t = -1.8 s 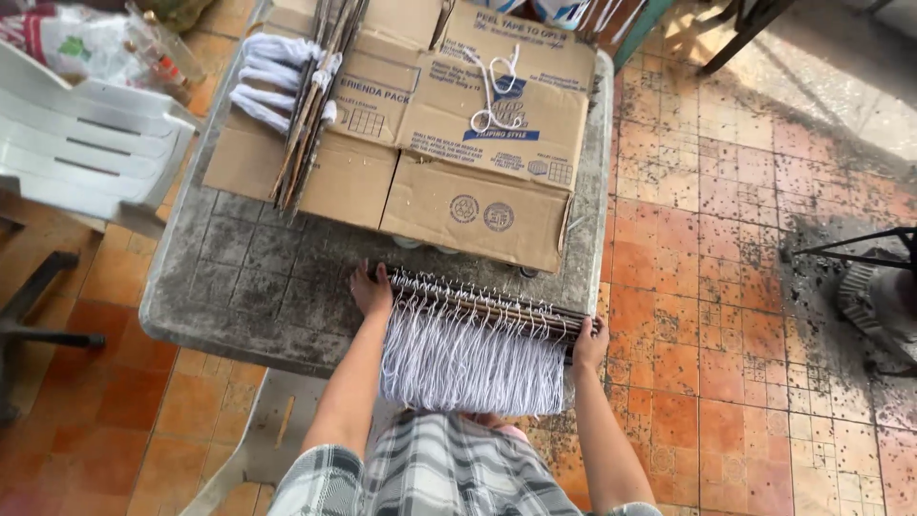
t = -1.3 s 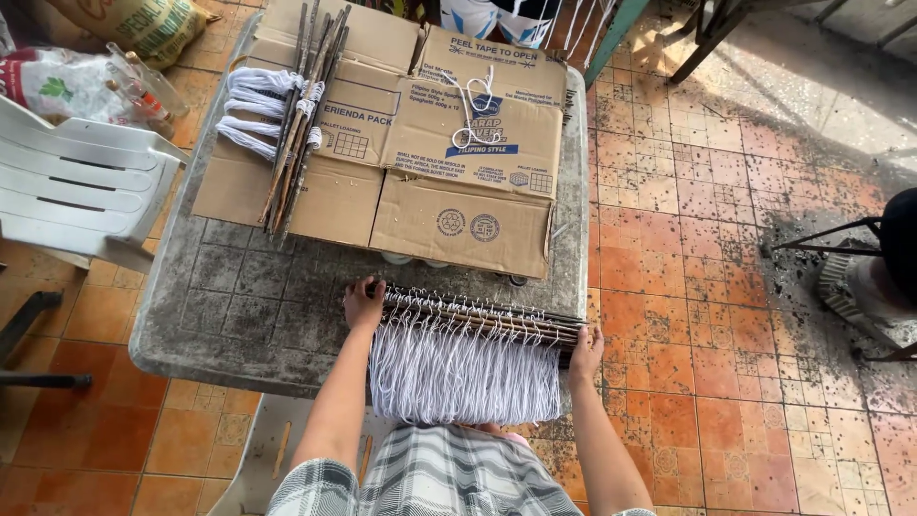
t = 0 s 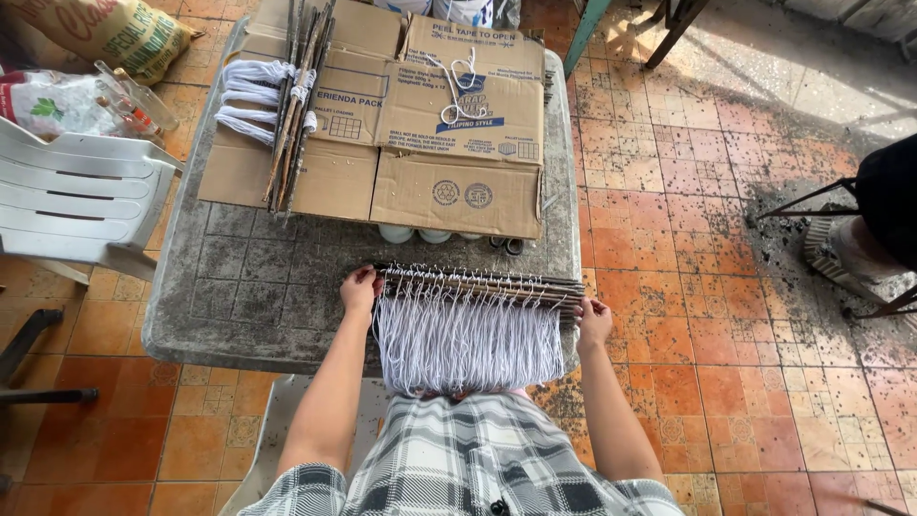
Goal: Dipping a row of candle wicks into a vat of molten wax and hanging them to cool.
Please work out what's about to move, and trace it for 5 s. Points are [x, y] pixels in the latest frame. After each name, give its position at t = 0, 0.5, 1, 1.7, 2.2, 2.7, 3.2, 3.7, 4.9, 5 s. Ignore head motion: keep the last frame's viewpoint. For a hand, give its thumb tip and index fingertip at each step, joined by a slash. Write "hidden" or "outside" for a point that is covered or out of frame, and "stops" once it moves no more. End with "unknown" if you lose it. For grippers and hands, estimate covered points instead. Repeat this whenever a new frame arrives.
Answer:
wooden rod with hanging white wicks: hidden [479, 280] [478, 284] [477, 280] [493, 290] [502, 294] [550, 280] [567, 276] [597, 266] [598, 267]
left hand: [373, 272]/[371, 269] [374, 269]/[373, 267] [366, 266]/[364, 263] [367, 261]/[368, 257] [370, 260]/[371, 257] [379, 263]/[370, 250] [496, 276]/[501, 257] [530, 264]/[536, 256] [524, 287]/[528, 242] [532, 288]/[538, 244]
right hand: [584, 299]/[590, 302] [587, 300]/[592, 301] [589, 298]/[603, 292] [564, 291]/[568, 281] [529, 298]/[528, 293] [537, 308]/[534, 296] [600, 298]/[595, 284] [620, 291]/[618, 281] [659, 296]/[659, 286] [659, 296]/[656, 285]

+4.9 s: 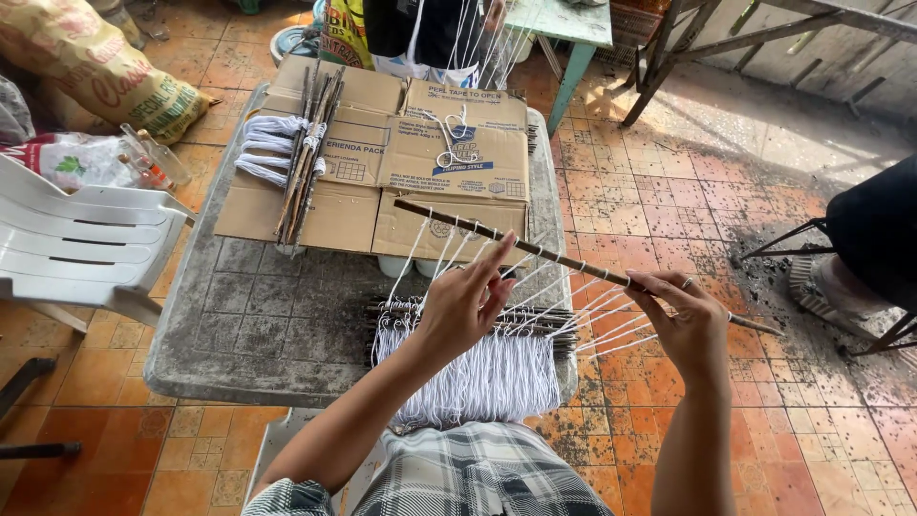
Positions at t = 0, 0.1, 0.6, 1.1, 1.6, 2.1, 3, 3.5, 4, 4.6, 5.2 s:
wooden rod with hanging white wicks: [573, 267] [575, 267] [578, 261] [604, 254] [600, 268] [629, 281] [889, 483] outside outside outside [898, 291]
left hand: [509, 283]/[509, 239] [516, 284]/[519, 243] [502, 281]/[499, 258] [427, 330]/[424, 336] [462, 263]/[463, 240] [414, 340]/[417, 345] [794, 402]/[803, 394] outside outside outside/[907, 388] [870, 295]/[861, 281]
right hand: [630, 290]/[629, 280] [629, 290]/[626, 279] [643, 286]/[639, 276] [666, 288]/[668, 267] [659, 300]/[661, 280] [683, 320]/[689, 301] outside outside outside outside outside

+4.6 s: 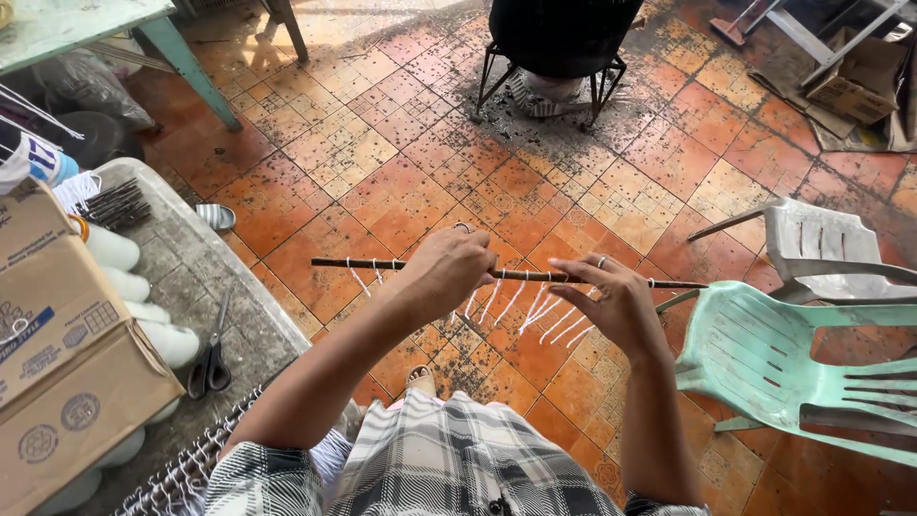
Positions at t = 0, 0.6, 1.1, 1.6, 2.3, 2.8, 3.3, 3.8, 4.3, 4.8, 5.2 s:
wooden rod with hanging white wicks: [513, 277] [426, 188] [431, 163] [466, 153] [464, 115] [454, 128] [448, 140] [468, 133] [527, 116] [492, 43] [459, 0]
left hand: [491, 281]/[484, 277] [418, 203]/[401, 196] [428, 180]/[406, 177] [446, 171]/[432, 172] [443, 133]/[433, 135] [441, 145]/[425, 142] [435, 157]/[422, 153] [461, 146]/[447, 144] [524, 127]/[504, 125] [477, 54]/[467, 54] [447, 7]/[439, 10]
right hand: [552, 289]/[548, 265] [492, 183]/[490, 168] [468, 155]/[464, 141] [463, 186]/[471, 170] [488, 256]/[487, 253] [502, 157]/[513, 140] [494, 121]/[491, 113] [501, 134]/[497, 108] [546, 114]/[538, 98] [510, 39]/[502, 25] outside

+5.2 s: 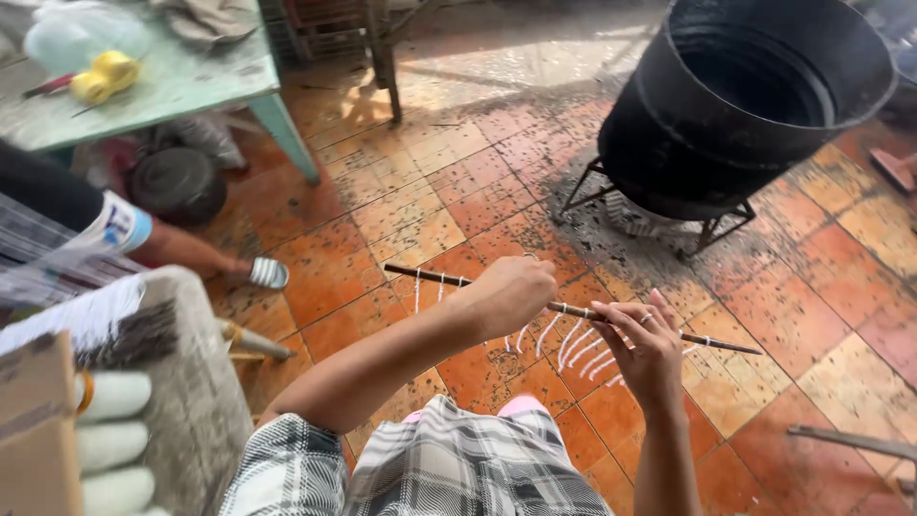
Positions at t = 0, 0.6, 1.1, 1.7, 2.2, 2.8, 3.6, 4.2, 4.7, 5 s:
wooden rod with hanging white wicks: [567, 311] [699, 103] outside outside outside outside outside [769, 64] [722, 111] [750, 80]
left hand: [550, 304]/[537, 304] [685, 103]/[677, 99] outside outside outside outside outside [757, 64]/[759, 57] [711, 108]/[712, 104] [736, 80]/[741, 72]
right hand: [595, 322]/[595, 304] [758, 171]/[786, 151] [793, 101]/[801, 84] [814, 64]/[816, 56] [806, 77]/[812, 67] [754, 5]/[753, 5] [744, 110]/[741, 107] [751, 103]/[752, 101] [738, 113]/[740, 111] [743, 106]/[743, 106]

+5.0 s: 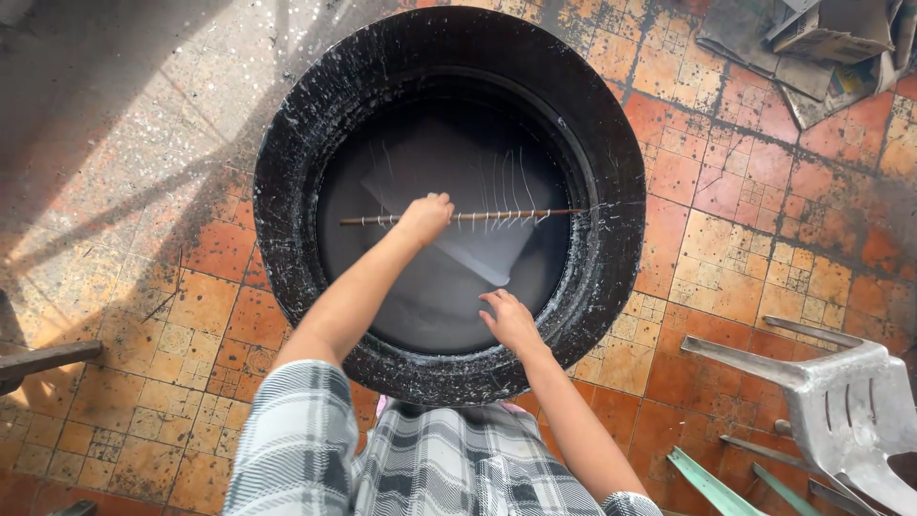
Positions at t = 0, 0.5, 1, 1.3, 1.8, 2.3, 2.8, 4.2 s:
wooden rod with hanging white wicks: [463, 218] [484, 151] [465, 173] [467, 179] [467, 181] [475, 176] [467, 179] [461, 181]
left hand: [445, 225]/[444, 213] [466, 157]/[466, 142] [449, 177]/[450, 167] [453, 183]/[452, 175] [454, 179]/[451, 176] [458, 176]/[456, 172] [451, 182]/[450, 175] [446, 180]/[446, 176]
right hand: [482, 313]/[481, 300] [483, 317]/[483, 305] [478, 312]/[476, 301] [478, 306]/[476, 294] [478, 301]/[476, 290] [478, 299]/[477, 288] stops

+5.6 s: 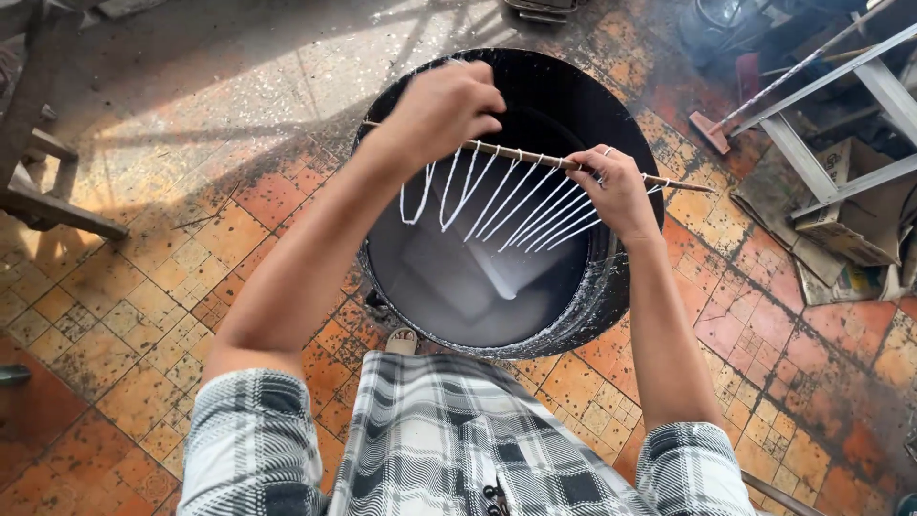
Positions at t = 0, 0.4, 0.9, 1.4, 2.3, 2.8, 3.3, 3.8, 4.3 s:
wooden rod with hanging white wicks: [533, 161] [546, 179] [551, 180] [553, 183] [563, 148] [540, 174] [511, 208] [505, 200] [506, 200]
left hand: [500, 128]/[501, 110] [448, 177]/[448, 153] [468, 178]/[463, 165] [483, 170]/[476, 158] [524, 150]/[527, 139] [508, 166]/[509, 159] [490, 199]/[490, 197] [480, 194]/[483, 193] [482, 197]/[484, 193]
right hand: [568, 171]/[564, 161] [584, 189]/[581, 181] [591, 189]/[589, 183] [590, 192]/[588, 185] [583, 156]/[584, 148] [558, 219]/[572, 196] [508, 261]/[515, 245] [511, 250]/[516, 236] [511, 258]/[517, 245]

